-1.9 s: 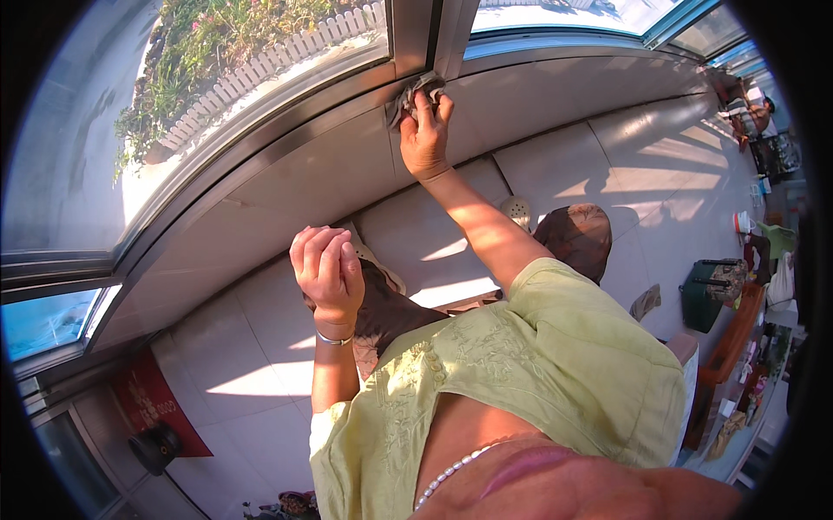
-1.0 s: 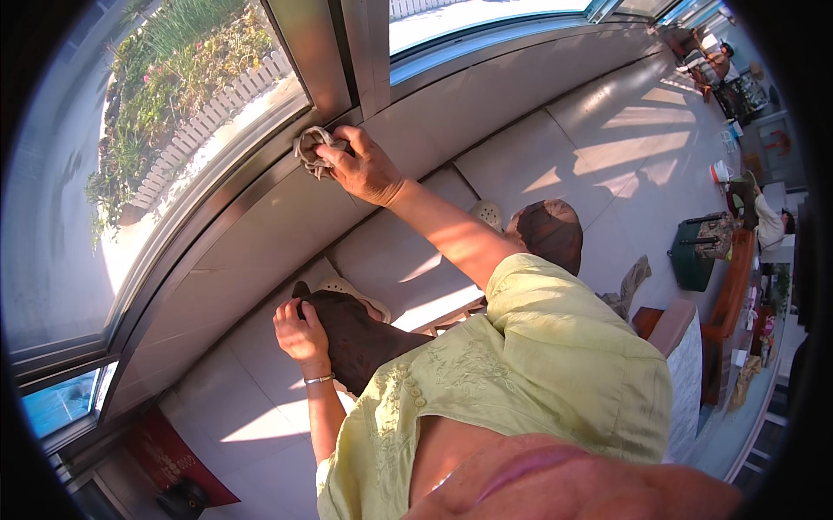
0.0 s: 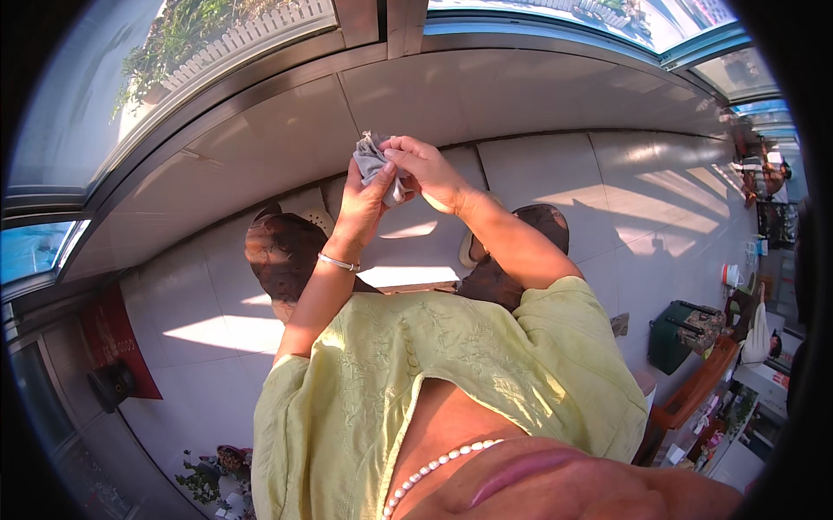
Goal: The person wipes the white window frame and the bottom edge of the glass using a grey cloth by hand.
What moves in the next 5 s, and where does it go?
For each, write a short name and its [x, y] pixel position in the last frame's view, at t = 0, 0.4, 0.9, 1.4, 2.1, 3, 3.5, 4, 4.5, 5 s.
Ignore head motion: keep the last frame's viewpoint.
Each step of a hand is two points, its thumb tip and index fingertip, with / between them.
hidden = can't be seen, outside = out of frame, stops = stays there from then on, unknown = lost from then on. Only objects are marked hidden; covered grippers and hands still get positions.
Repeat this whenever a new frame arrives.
grey cleaning cloth: [374, 161] [316, 80] [339, 117] [361, 164] [351, 143] [536, 56] [376, 14] [240, 77] [277, 65] [135, 159]
left hand: [384, 164]/[380, 153] [323, 88]/[297, 84] [346, 126]/[334, 114] [357, 153]/[350, 152] [348, 141]/[347, 138] [520, 61]/[526, 56] [367, 33]/[375, 6] [258, 70]/[226, 81] [290, 65]/[260, 66] [134, 155]/[126, 172]
right hand: [389, 153]/[383, 150] [470, 137]/[465, 131] [450, 157]/[446, 149] [450, 157]/[449, 155] [454, 166]/[455, 162] [450, 148]/[451, 144] [452, 150]/[456, 146] [450, 158]/[448, 147] [446, 166]/[442, 153] [447, 165]/[446, 152]

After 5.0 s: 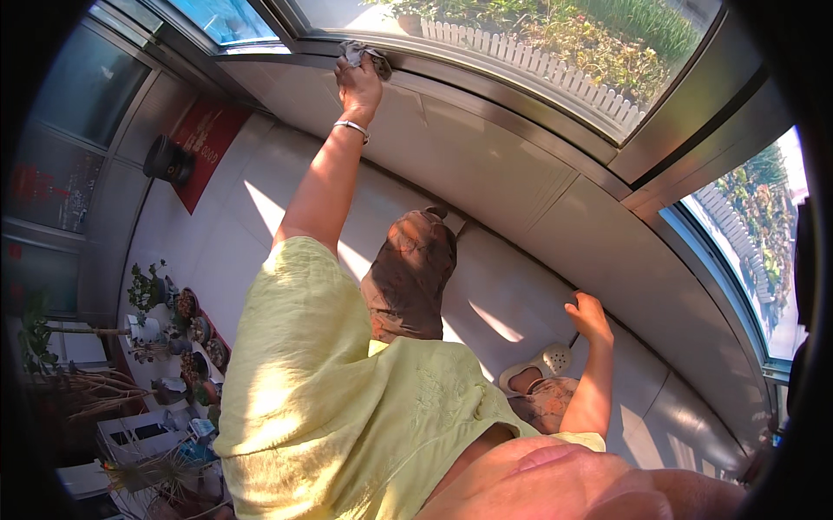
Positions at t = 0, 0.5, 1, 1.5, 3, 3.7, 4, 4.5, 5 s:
grey cleaning cloth: [366, 57] [283, 67] [426, 72] [360, 63] [362, 79] [418, 87] [346, 78] [312, 99] [428, 112]
left hand: [369, 54]/[348, 58] [292, 61]/[291, 63] [440, 77]/[416, 66] [372, 62]/[354, 69] [364, 75]/[356, 82] [428, 87]/[409, 88] [349, 74]/[343, 78] [317, 93]/[317, 94] [440, 120]/[425, 109]
right hand: [569, 306]/[576, 294] [550, 309]/[555, 301] [539, 313]/[544, 302] [549, 309]/[553, 299] [556, 312]/[559, 303] [544, 314]/[547, 302] [543, 312]/[546, 301] [535, 314]/[538, 304] [533, 313]/[536, 306]

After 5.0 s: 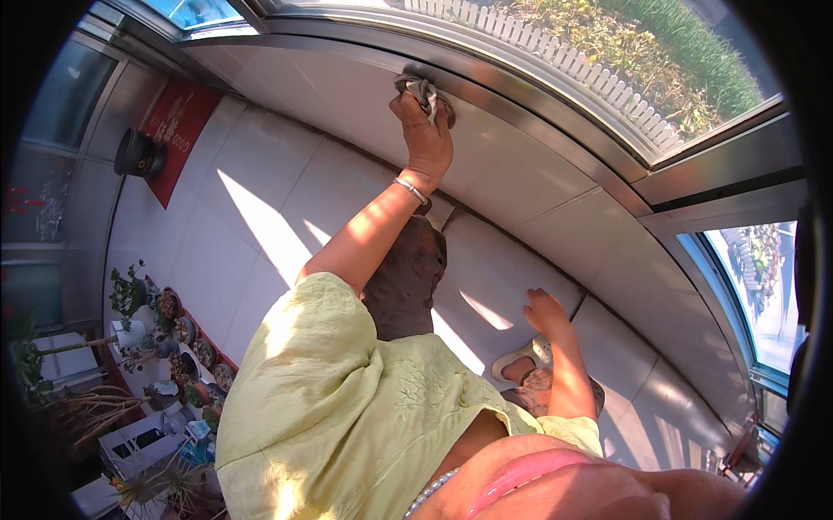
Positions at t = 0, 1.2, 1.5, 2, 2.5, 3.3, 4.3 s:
grey cleaning cloth: [423, 95] [618, 176] [641, 172] [418, 45] [254, 27] [462, 62] [571, 211]
left hand: [437, 104]/[421, 91] [600, 170]/[625, 159] [607, 167]/[644, 161] [425, 56]/[409, 34] [267, 20]/[246, 33] [457, 72]/[446, 57] [435, 238]/[452, 235]
right hand: [528, 307]/[532, 299] [548, 316]/[552, 305] [550, 312]/[551, 304] [546, 306]/[550, 299] [533, 314]/[536, 306] [499, 310]/[505, 290] [548, 240]/[570, 221]

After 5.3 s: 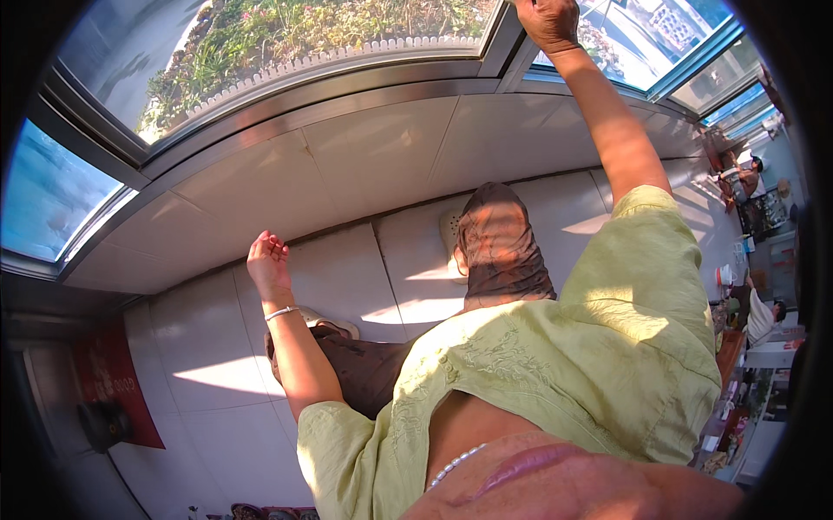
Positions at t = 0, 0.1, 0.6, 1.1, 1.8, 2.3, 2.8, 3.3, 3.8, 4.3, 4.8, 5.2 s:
grey cleaning cloth: [478, 28] [479, 20] [384, 88] [196, 190] [185, 184] [209, 187] [232, 191] [262, 212] [362, 103] [308, 132] [454, 101] [461, 81]
left hand: [263, 238]/[266, 232] [259, 234]/[262, 227] [237, 238]/[238, 230] [215, 275]/[211, 269] [220, 266]/[217, 263] [239, 264]/[236, 259] [235, 258]/[231, 256] [228, 269]/[223, 265] [224, 267]/[224, 260] [222, 261]/[225, 259] [228, 254]/[230, 251] [235, 242]/[238, 241]
right hand: outside [502, 39]/[490, 22] [395, 107]/[380, 94] [219, 194]/[212, 196] [200, 176]/[187, 180] [276, 244]/[273, 241] [256, 191]/[241, 192] [272, 225]/[270, 218] [369, 120]/[352, 104] [330, 143]/[318, 137] [457, 108]/[467, 92] [462, 91]/[475, 81]

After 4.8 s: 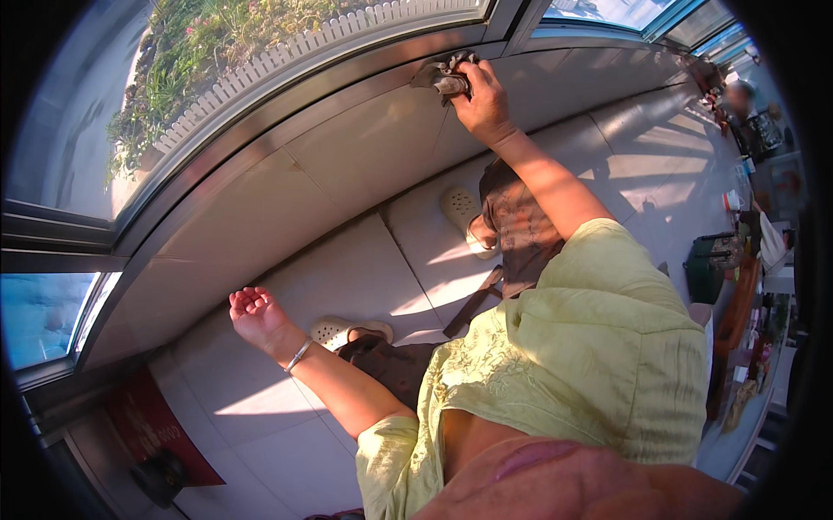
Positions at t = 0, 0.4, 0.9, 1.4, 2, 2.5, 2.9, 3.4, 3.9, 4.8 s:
grey cleaning cloth: [450, 77] [455, 53] [515, 56] [479, 63] [446, 129] [429, 171] [419, 194] [425, 110] [367, 184] [340, 171]
left hand: [237, 297]/[238, 294] [241, 283]/[244, 281] [243, 277]/[245, 274] [239, 282]/[240, 279] [243, 289]/[242, 283] [269, 288]/[272, 280] [276, 291]/[278, 282] [264, 268]/[265, 261] [246, 297]/[245, 291] [254, 285]/[254, 276]
right hand: [455, 83]/[465, 64] [459, 64]/[472, 50] [506, 63]/[516, 55] [467, 64]/[482, 57] [443, 136]/[452, 128] [427, 167]/[433, 162] [421, 199]/[422, 191] [418, 115]/[431, 99] [381, 188]/[372, 191] [358, 180]/[349, 180]

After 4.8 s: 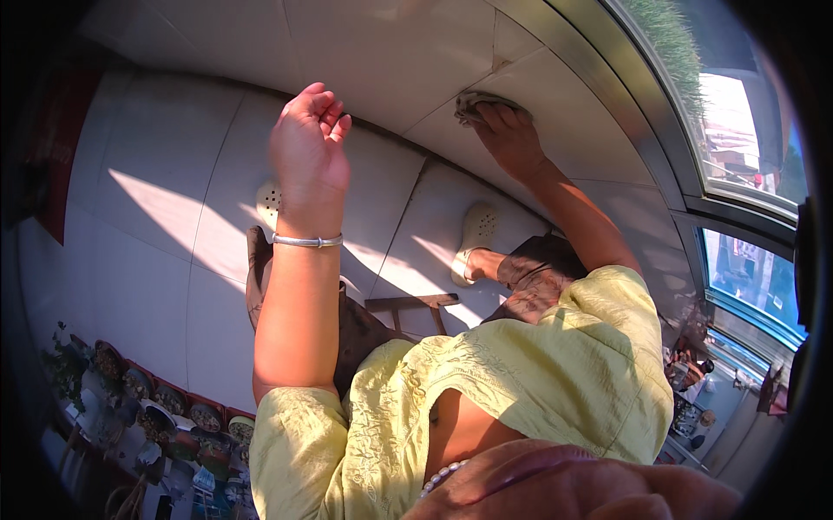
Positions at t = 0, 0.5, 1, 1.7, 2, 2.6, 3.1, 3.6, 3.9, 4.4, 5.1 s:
grey cleaning cloth: [479, 107] [462, 85] [398, 134] [470, 20] outside [299, 83] [363, 112] outside [307, 41] [352, 111] [416, 71]
left hand: [311, 91]/[318, 84] [286, 93]/[289, 85] [271, 121]/[273, 112] [358, 106]/[361, 96] [356, 108]/[361, 95] [319, 167]/[319, 149] [319, 156]/[324, 144] [327, 112]/[328, 100] [352, 118]/[355, 107] [341, 137]/[345, 129] [247, 115]/[251, 103]
right hand: [481, 130]/[475, 120] [470, 113]/[458, 100] [407, 150]/[402, 145] [486, 57]/[468, 41] outside [313, 92]/[301, 85] [371, 120]/[365, 113] outside [335, 60]/[324, 51] [359, 121]/[354, 115] [438, 97]/[431, 87]

